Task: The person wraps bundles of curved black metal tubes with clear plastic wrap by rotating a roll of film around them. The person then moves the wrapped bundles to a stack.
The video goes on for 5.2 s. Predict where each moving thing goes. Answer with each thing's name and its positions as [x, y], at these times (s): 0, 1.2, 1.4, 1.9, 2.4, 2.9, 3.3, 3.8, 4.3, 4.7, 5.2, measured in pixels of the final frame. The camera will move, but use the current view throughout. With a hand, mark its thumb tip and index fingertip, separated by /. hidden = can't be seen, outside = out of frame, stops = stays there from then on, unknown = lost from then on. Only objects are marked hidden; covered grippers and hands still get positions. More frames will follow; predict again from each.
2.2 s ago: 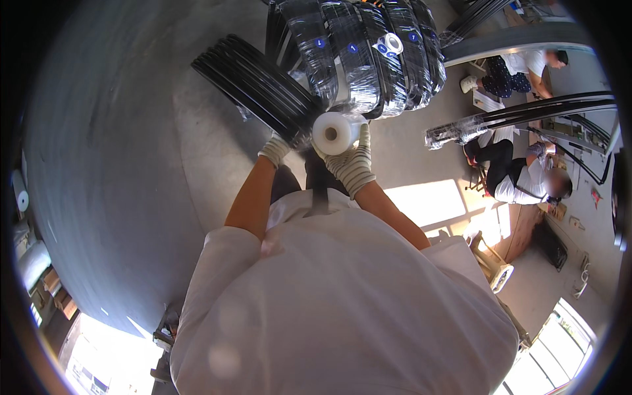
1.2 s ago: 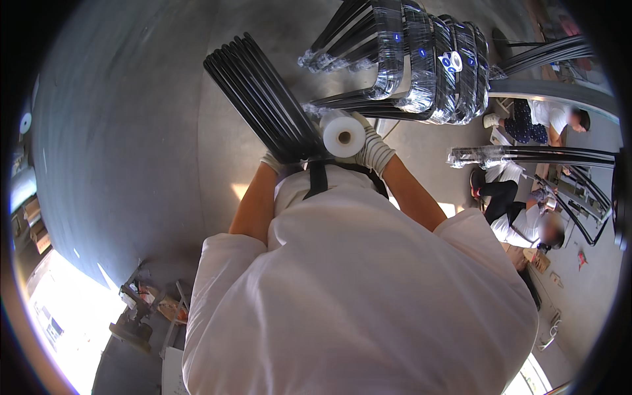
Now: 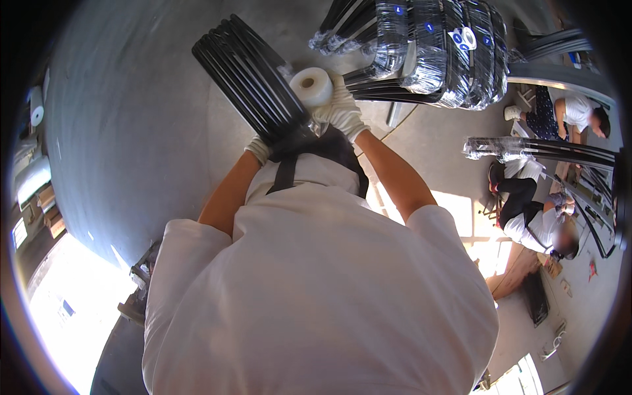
bundle of curved black metal tubes: [253, 81] [277, 71] [285, 78] [277, 89] [295, 78] [306, 78] [312, 70] [312, 65] [299, 51] [291, 59] [284, 52]
roll of clear plastic film: [310, 89] [321, 74] [325, 71] [330, 74] [307, 81] [285, 89] [283, 76] [293, 79] [304, 81] [313, 82] [325, 84]
left hand: [293, 123]/[292, 108] [324, 144]/[297, 126] [316, 144]/[310, 141] [289, 135]/[282, 134] [283, 98]/[285, 93] [306, 88]/[282, 74] [313, 76]/[297, 64] [298, 76]/[295, 70] [324, 88]/[318, 75] [309, 95]/[311, 82] [314, 86]/[329, 72]
right hand: [303, 104]/[319, 71] [315, 79]/[314, 72] [309, 87]/[322, 68] [327, 93]/[332, 62] [318, 89]/[309, 84] [332, 89]/[340, 70] [310, 109]/[370, 70] [319, 105]/[368, 65] [324, 119]/[358, 68] [340, 98]/[306, 101] [328, 110]/[314, 126]

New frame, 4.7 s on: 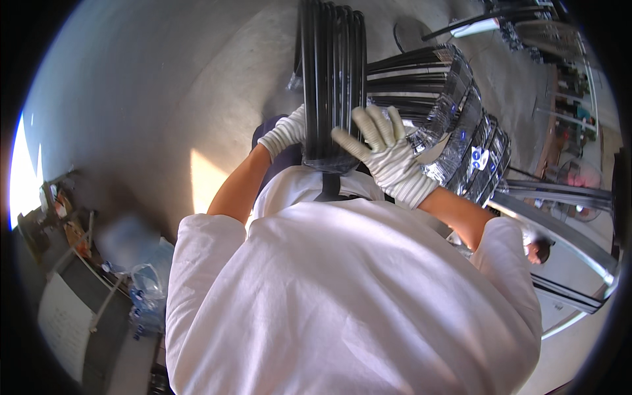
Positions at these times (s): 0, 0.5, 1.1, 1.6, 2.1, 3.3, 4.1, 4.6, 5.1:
bundle of curved black metal tubes: [333, 81] [349, 73] [366, 79] [381, 118] [381, 118] [363, 90] [316, 96] [334, 109] [342, 110]
roll of clear plastic film: [336, 116] [345, 124] [276, 175] [367, 197] [395, 197] [340, 133] [255, 125] [252, 145] [266, 143]
left hand: [325, 125]/[331, 114] [336, 120]/[354, 116] [272, 169]/[290, 148] [355, 219]/[372, 161] [344, 195]/[386, 165] [320, 143]/[348, 154] [249, 151]/[258, 120] [277, 158]/[258, 121] [276, 152]/[276, 126]
right hand: [362, 148]/[338, 132] [343, 152]/[318, 158] [347, 157]/[337, 157] [396, 177]/[387, 143] [419, 188]/[399, 167] [330, 136]/[356, 126] [294, 131]/[304, 118] [308, 135]/[313, 129] [304, 138]/[309, 139]

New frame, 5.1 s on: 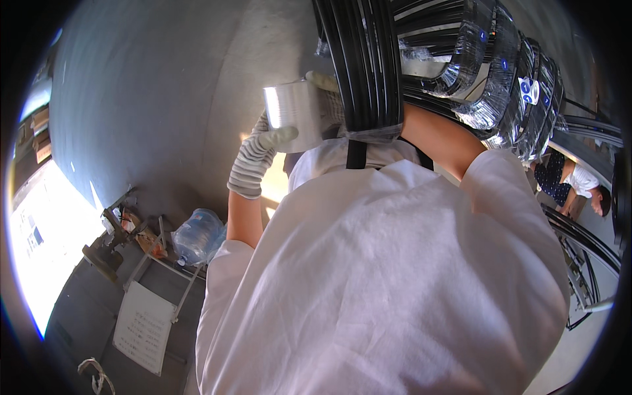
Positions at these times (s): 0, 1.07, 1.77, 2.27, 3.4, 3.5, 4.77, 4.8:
bundle of curved black metal tubes: [363, 61] [352, 90] [331, 108] [348, 61] [334, 50] [330, 51] [308, 47] [303, 45]
roll of clear plastic film: [293, 117] [404, 124] [398, 84] [306, 79] [296, 101] [288, 100] [369, 62] [368, 60]
left hand: [297, 127]/[296, 99] [381, 75]/[404, 54] [363, 81]/[354, 77] [317, 152]/[315, 136] [278, 100]/[301, 93] [275, 99]/[293, 93] [385, 58]/[336, 54] [384, 51]/[337, 53]
right hand: [335, 100]/[341, 99] [429, 111]/[398, 96] [389, 72]/[388, 68] [335, 66]/[332, 66] [329, 62]/[323, 68] [333, 54]/[326, 60] [292, 17]/[305, 5] [300, 9]/[309, 10]

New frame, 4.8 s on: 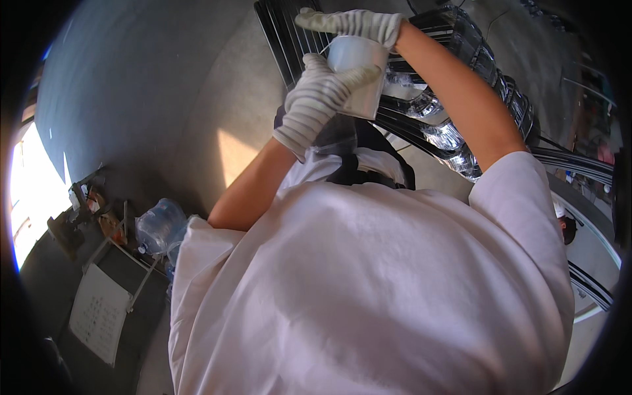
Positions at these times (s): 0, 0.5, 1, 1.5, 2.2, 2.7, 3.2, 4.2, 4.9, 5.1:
bundle of curved black metal tubes: [304, 54] [325, 76] [296, 68] [289, 93] [281, 56] [281, 56] [296, 49] outside stops
roll of clear plastic film: [355, 77] [365, 73] [367, 79] [243, 88] [240, 94] [249, 69] [324, 49] [220, 76] [206, 53] [221, 36]
left hand: [371, 72]/[330, 67] [353, 43]/[344, 34] [329, 39]/[324, 37] [234, 77]/[253, 77] [224, 86]/[242, 87] [229, 68]/[227, 64] [334, 32]/[345, 29] [211, 64]/[220, 74] [209, 51]/[194, 59] [206, 42]/[205, 55]
right hand: [310, 24]/[314, 25] [376, 55]/[366, 52] [359, 60]/[360, 64] [281, 112]/[281, 111] [321, 20]/[319, 17] [237, 61]/[254, 55] [338, 50]/[325, 33] [281, 115]/[280, 116] [195, 57]/[224, 35] [200, 27]/[226, 30]

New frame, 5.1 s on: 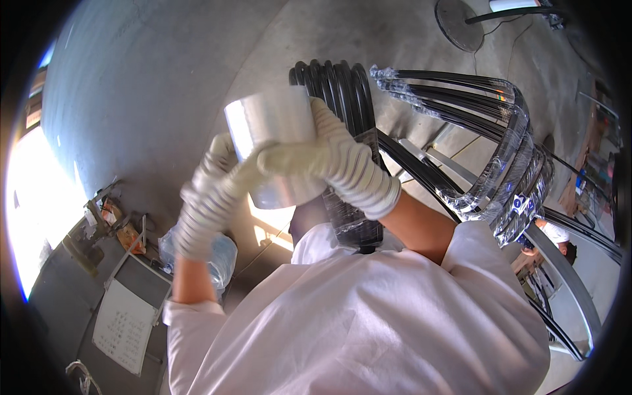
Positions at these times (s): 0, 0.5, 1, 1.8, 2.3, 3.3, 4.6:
bundle of curved black metal tubes: [346, 123] [346, 123] [363, 146] [331, 163] [310, 180] [310, 180] [354, 175]
roll of clear plastic film: [275, 146] [314, 143] [317, 166] [251, 159] [227, 157] [302, 96] [437, 116]
left hand: [253, 146]/[249, 148] [274, 102]/[298, 58] [342, 113]/[398, 115] [298, 87]/[332, 58] [223, 161]/[229, 144] [308, 96]/[275, 71] [354, 114]/[406, 111]
right hand: [253, 150]/[273, 118] [328, 137]/[303, 110] [342, 180]/[308, 126] [315, 123]/[313, 120] [268, 152]/[265, 149] [328, 92]/[318, 79] [455, 97]/[423, 91]

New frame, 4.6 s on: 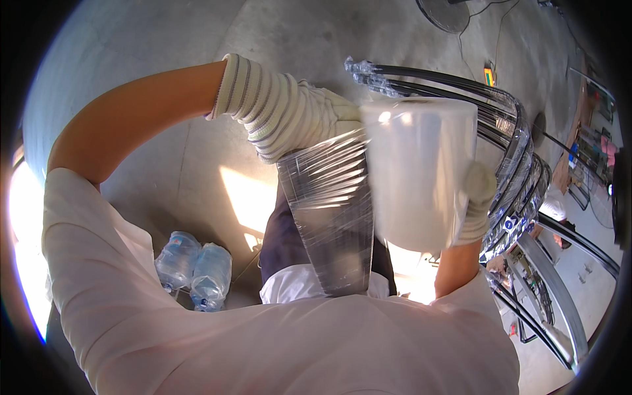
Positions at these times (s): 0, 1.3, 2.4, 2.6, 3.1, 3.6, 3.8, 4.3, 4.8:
bundle of curved black metal tubes: [331, 202] [285, 188] [295, 212] [295, 212] [300, 203] [287, 188] [280, 188] [270, 190] [263, 191]
roll of clear plastic film: [419, 173] hidden [194, 104] [216, 81] [181, 96] [350, 101] [343, 152] [217, 176] [172, 137]
left hand: [317, 165]/[380, 162] [279, 146]/[289, 146] [191, 65]/[210, 80] [232, 44]/[231, 63] [247, 63]/[244, 67] [300, 108]/[308, 125] [295, 103]/[310, 107] [207, 156]/[244, 171] [156, 107]/[189, 122]
right hand: [445, 150]/[403, 132] [294, 127]/[274, 135] [210, 90]/[235, 105] [208, 51]/[218, 76] [188, 55]/[198, 64] [380, 86]/[358, 83] [355, 137]/[341, 137] [253, 160]/[246, 164] [278, 125]/[277, 126]

